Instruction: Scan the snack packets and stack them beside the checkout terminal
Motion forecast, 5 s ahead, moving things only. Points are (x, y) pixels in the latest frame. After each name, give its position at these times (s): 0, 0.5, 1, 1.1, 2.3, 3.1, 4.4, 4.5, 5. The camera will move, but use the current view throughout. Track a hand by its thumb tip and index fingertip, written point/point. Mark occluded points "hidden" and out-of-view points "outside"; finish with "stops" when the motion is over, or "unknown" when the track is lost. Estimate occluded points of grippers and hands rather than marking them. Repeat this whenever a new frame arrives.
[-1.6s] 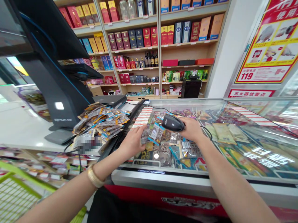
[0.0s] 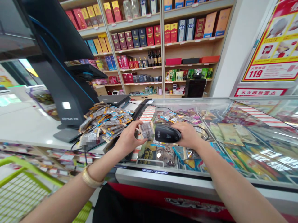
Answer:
black barcode scanner: (167, 134) (171, 131) (175, 126) (175, 125) (174, 128) (177, 126) (176, 125) (174, 127) (170, 131)
clear snack packet with orange trim: (146, 130) (98, 120) hidden hidden hidden hidden hidden hidden hidden
clear snack packet with blue ends: (158, 138) (158, 138) (158, 138) (158, 138) (147, 131) (97, 119) hidden hidden hidden
silvery snack packet: (191, 151) (191, 151) (191, 151) (191, 151) (191, 151) (191, 151) (162, 138) (154, 134) (149, 134)
left hand: (144, 137)/(141, 124) (106, 122)/(98, 119) (143, 137)/(140, 129) (159, 143)/(151, 135) (139, 139)/(140, 126) (103, 120)/(102, 115) (155, 146)/(158, 133) (146, 141)/(150, 131) (140, 141)/(143, 131)
right hand: (172, 140)/(169, 135) (176, 136)/(171, 131) (179, 132)/(174, 125) (179, 132)/(174, 124) (180, 133)/(174, 128) (181, 131)/(177, 125) (180, 130)/(177, 124) (179, 132)/(175, 127) (175, 136)/(173, 133)

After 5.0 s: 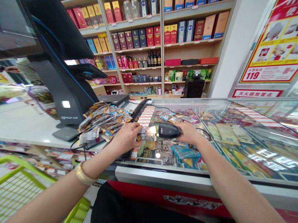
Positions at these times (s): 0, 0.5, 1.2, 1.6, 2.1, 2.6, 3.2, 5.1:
black barcode scanner: (169, 131) (171, 129) (176, 124) (179, 119) (179, 119) (174, 125) (170, 131) (184, 115)
silvery snack packet: (148, 133) (109, 112) (105, 111) hidden hidden hidden hidden hidden
clear packet of dark snack: (176, 139) (176, 139) (176, 139) (176, 139) (176, 138) (155, 144) (149, 132) hidden
left hand: (139, 140)/(143, 130) (110, 119)/(105, 112) (105, 112)/(105, 112) (166, 140)/(166, 131) (168, 140)/(179, 133) (145, 148)/(152, 139) (141, 139)/(147, 126) unknown
right hand: (174, 135)/(171, 132) (175, 134)/(171, 129) (180, 129)/(176, 125) (183, 125)/(180, 120) (182, 126)/(179, 118) (177, 131)/(175, 126) (175, 135)/(173, 133) (188, 122)/(186, 117)

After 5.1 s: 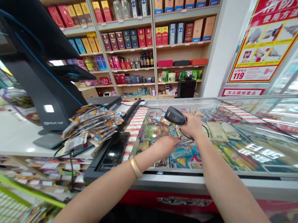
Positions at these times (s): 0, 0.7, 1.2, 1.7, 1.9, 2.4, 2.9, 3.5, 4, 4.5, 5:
black barcode scanner: (176, 116) (164, 128) (157, 136) (164, 129) (167, 126) (180, 115) (189, 108) (180, 113) (175, 119) (170, 124) (164, 130)
clear snack packet with blue ends: hidden (141, 131) (140, 133) (106, 113) (91, 112) (104, 114) hidden hidden hidden hidden hidden
clear snack packet with orange trim: hidden hidden hidden hidden hidden (168, 121) (180, 124) (167, 128) (158, 132) (153, 121) (149, 121)
right hand: (179, 123)/(177, 118) (169, 133)/(167, 130) (165, 140)/(162, 137) (169, 133)/(165, 130) (171, 132)/(167, 127) (182, 122)/(181, 116) (189, 115)/(191, 113) (182, 119)/(183, 115) (178, 125)/(177, 121) (173, 130)/(171, 123) (168, 135)/(165, 130)

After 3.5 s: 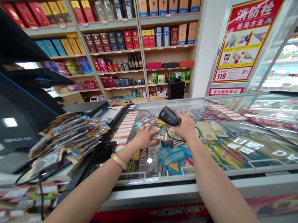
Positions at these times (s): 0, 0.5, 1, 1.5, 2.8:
black barcode scanner: (169, 116) (165, 123) (161, 129) (154, 137) (157, 132)
clear snack packet with orange trim: (158, 133) (148, 138) (142, 127) (138, 128) (123, 130)
left hand: (157, 141)/(159, 132) (145, 148)/(146, 134) (142, 135)/(141, 122) (138, 134)/(137, 120) (122, 131)/(115, 126)
right hand: (172, 123)/(173, 119) (168, 129)/(167, 125) (164, 135)/(161, 128) (158, 141)/(155, 136) (161, 137)/(158, 133)

